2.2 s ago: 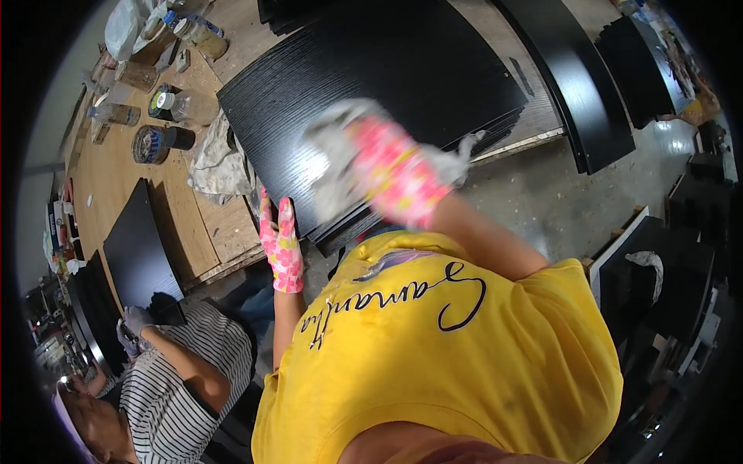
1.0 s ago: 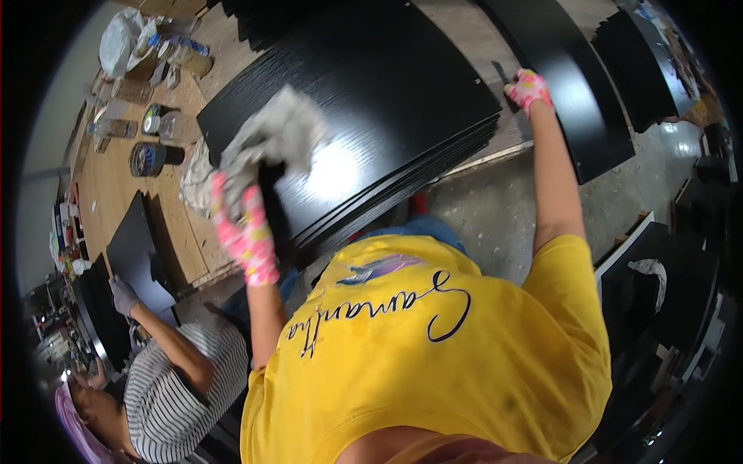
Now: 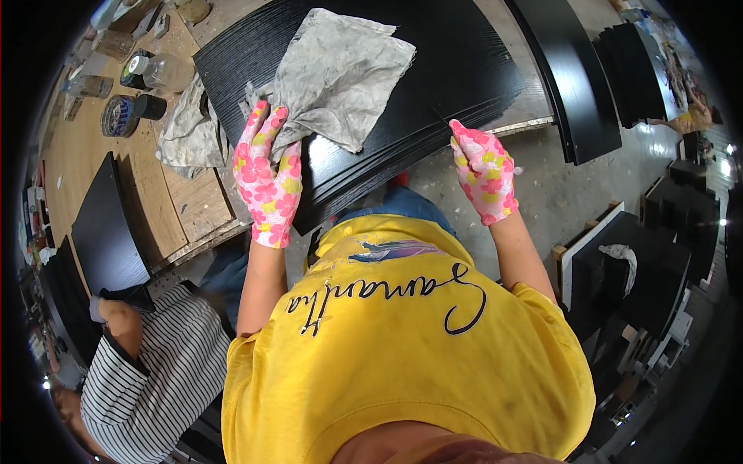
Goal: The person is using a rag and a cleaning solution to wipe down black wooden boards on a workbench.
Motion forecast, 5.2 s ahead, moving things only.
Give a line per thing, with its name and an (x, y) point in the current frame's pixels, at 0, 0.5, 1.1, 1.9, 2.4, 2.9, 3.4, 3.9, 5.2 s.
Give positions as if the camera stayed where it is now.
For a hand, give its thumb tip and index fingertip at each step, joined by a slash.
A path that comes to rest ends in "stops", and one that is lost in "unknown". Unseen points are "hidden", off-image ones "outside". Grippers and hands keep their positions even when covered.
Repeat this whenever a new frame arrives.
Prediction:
grey-white wiping rag: (337, 79) (338, 80) (339, 80) (340, 80) (340, 81) (340, 82) (343, 80) (295, 100) (304, 90)
thin dark scraper blade: (441, 116) (459, 105) (449, 113) (452, 89) (463, 98) (468, 93) (495, 79) (370, 74) (529, 87)
right hand: (461, 141)/(457, 121) (462, 137)/(463, 119) (466, 139)/(463, 121) (473, 111)/(470, 94) (472, 133)/(464, 115) (467, 131)/(462, 112) (500, 108)/(500, 104) (406, 82)/(400, 71) (529, 114)/(531, 100)

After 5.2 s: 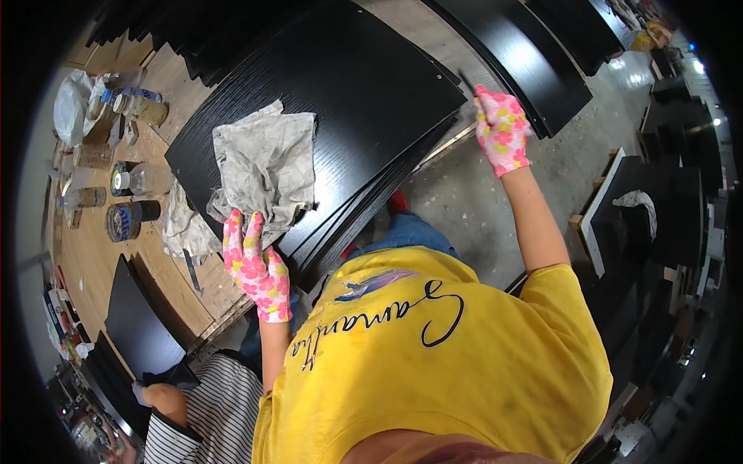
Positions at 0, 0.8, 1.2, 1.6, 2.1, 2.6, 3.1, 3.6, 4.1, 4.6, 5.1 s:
grey-white wiping rag: (265, 166) (266, 166) (264, 169) (264, 181) (269, 181) (268, 180) (267, 180) (273, 178) (268, 177) (354, 94) (457, 50)
thin dark scraper blade: (467, 81) (466, 89) (396, 130) (440, 122) (439, 97) (336, 188) (388, 131) (460, 92) (499, 60) (472, 60) (472, 60)
left hand: (263, 253)/(258, 216) (261, 247)/(254, 216) (257, 247)/(247, 217) (252, 250)/(238, 224) (255, 247)/(243, 221) (250, 249)/(236, 222) (254, 251)/(240, 224) (257, 248)/(244, 223) (242, 243)/(224, 215) (295, 199)/(281, 174) (278, 214)/(252, 195)
right hand: (480, 107)/(477, 92) (469, 114)/(470, 104) (414, 162)/(413, 148) (450, 128)/(451, 119) (448, 114)/(449, 112) (362, 196)/(355, 193) (416, 155)/(413, 154) (454, 110)/(458, 99) (498, 75)/(503, 68) (323, 142)/(329, 85) (456, 72)/(451, 54)

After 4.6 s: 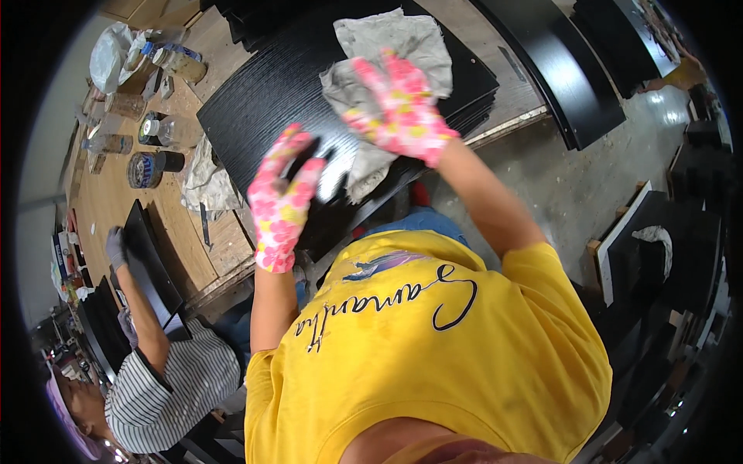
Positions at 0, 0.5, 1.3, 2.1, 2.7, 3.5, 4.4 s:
grey-white wiping rag: (389, 75) (495, 50) (336, 8) (236, 113) (500, 83) outside (212, 167)
black wooden board: (342, 102) (342, 102) (342, 102) (342, 102) (337, 114) (273, 71) hidden
left hand: (317, 165)/(307, 139) (298, 180)/(276, 158) (287, 205)/(256, 197) (297, 211)/(266, 199) (309, 261)/(269, 226) (103, 151)/(103, 139) (279, 196)/(259, 186)
right hand: (352, 116)/(366, 63) (491, 71)/(489, 53) (300, 57)/(309, 49) (251, 128)/(239, 115) (497, 90)/(503, 72) unknown

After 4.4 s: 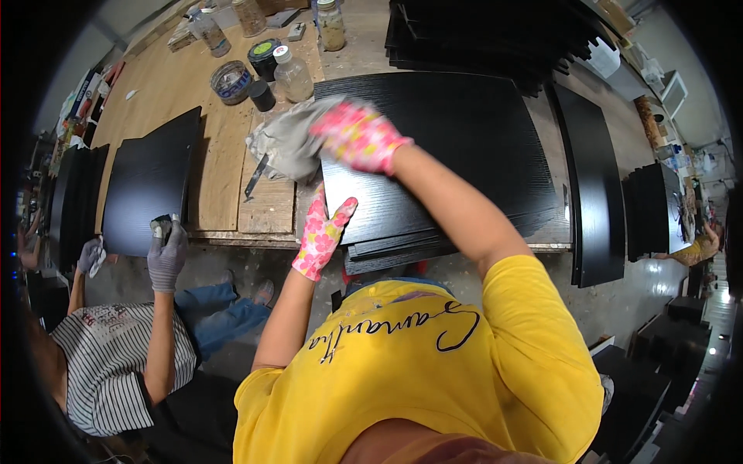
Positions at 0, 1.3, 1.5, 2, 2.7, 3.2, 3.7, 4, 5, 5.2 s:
grey-white wiping rag: (308, 130) (484, 170) (538, 183) (416, 161) (407, 138) (409, 140) (399, 147) (401, 151) stops
thin dark scraper blade: (565, 203) (565, 203) (565, 203) (565, 203) (554, 197) (561, 196) (510, 112) (509, 71) (500, 75) (496, 79)
left hand: (359, 200)/(338, 178) (339, 210)/(311, 190) (346, 209)/(310, 181) (416, 210)/(416, 171) (416, 187)/(408, 152) (418, 190)/(409, 155) (412, 192)/(400, 165) (410, 199)/(406, 171) stops
right hand: (345, 134)/(339, 117) (476, 212)/(479, 195) (514, 188)/(515, 184) (560, 193)/(563, 188) (554, 214)/(558, 206) (559, 212)/(563, 211) (522, 118)/(515, 113) (516, 84)/(511, 80) stops

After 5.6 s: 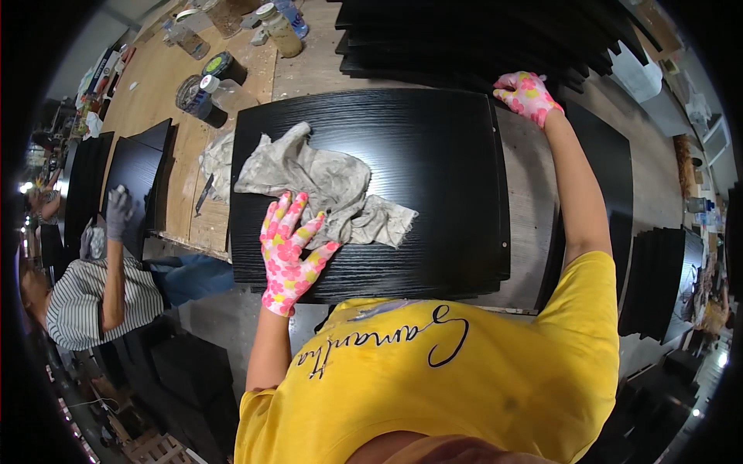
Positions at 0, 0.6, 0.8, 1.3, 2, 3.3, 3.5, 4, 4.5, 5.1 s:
grey-white wiping rag: (322, 186) (323, 186) (325, 185) (325, 187) (325, 185) (321, 184) (284, 185) (358, 241) (456, 214) (453, 204)
thin dark scraper blade: (485, 88) (452, 78) (457, 76) (468, 87) (482, 83) (545, 251) (548, 224) stops
black wooden board: (371, 188) (371, 188) (371, 188) (371, 188) (371, 188) (371, 188) (371, 188) (371, 188) (371, 188) (358, 204)
left hand: (328, 244)/(320, 217) (333, 243)/(322, 217) (335, 243)/(325, 217) (333, 243)/(325, 218) (331, 243)/(322, 220) (314, 231)/(302, 208) (271, 230)/(248, 215) (362, 292)/(371, 249) (304, 262)/(294, 225) (300, 271)/(293, 240)
right hand: (494, 89)/(495, 87) (461, 90)/(463, 92) (463, 89)/(466, 92) (489, 100)/(491, 91) (483, 98)/(484, 88) (548, 268)/(548, 254) (563, 234)/(570, 220) (366, 274)/(377, 220) (453, 222)/(486, 193) (457, 208)/(481, 178)

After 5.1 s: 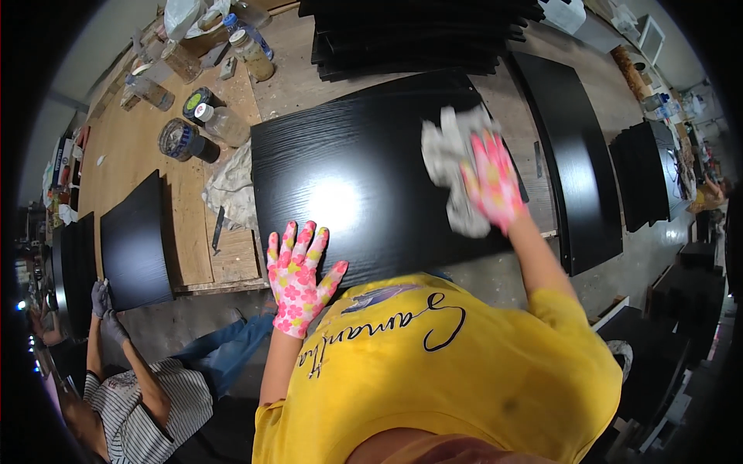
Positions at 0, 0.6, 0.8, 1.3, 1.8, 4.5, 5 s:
grey-white wiping rag: (457, 162) (334, 187) (499, 217) (536, 250) (615, 29) (503, 162) (366, 203)
black wooden board: (377, 186) (393, 200) (389, 196) (395, 195) outside hidden hidden
left hand: (341, 264)/(327, 234) (329, 263)/(315, 232) (290, 262)/(255, 246) (267, 279)/(243, 263) outside (292, 239)/(274, 219) (250, 119)/(200, 122)
right hand: (462, 165)/(473, 134) (342, 195)/(340, 157) (501, 220)/(522, 196) (546, 248)/(547, 238) (631, 30)/(615, 20) (496, 164)/(504, 150) (379, 241)/(366, 213)

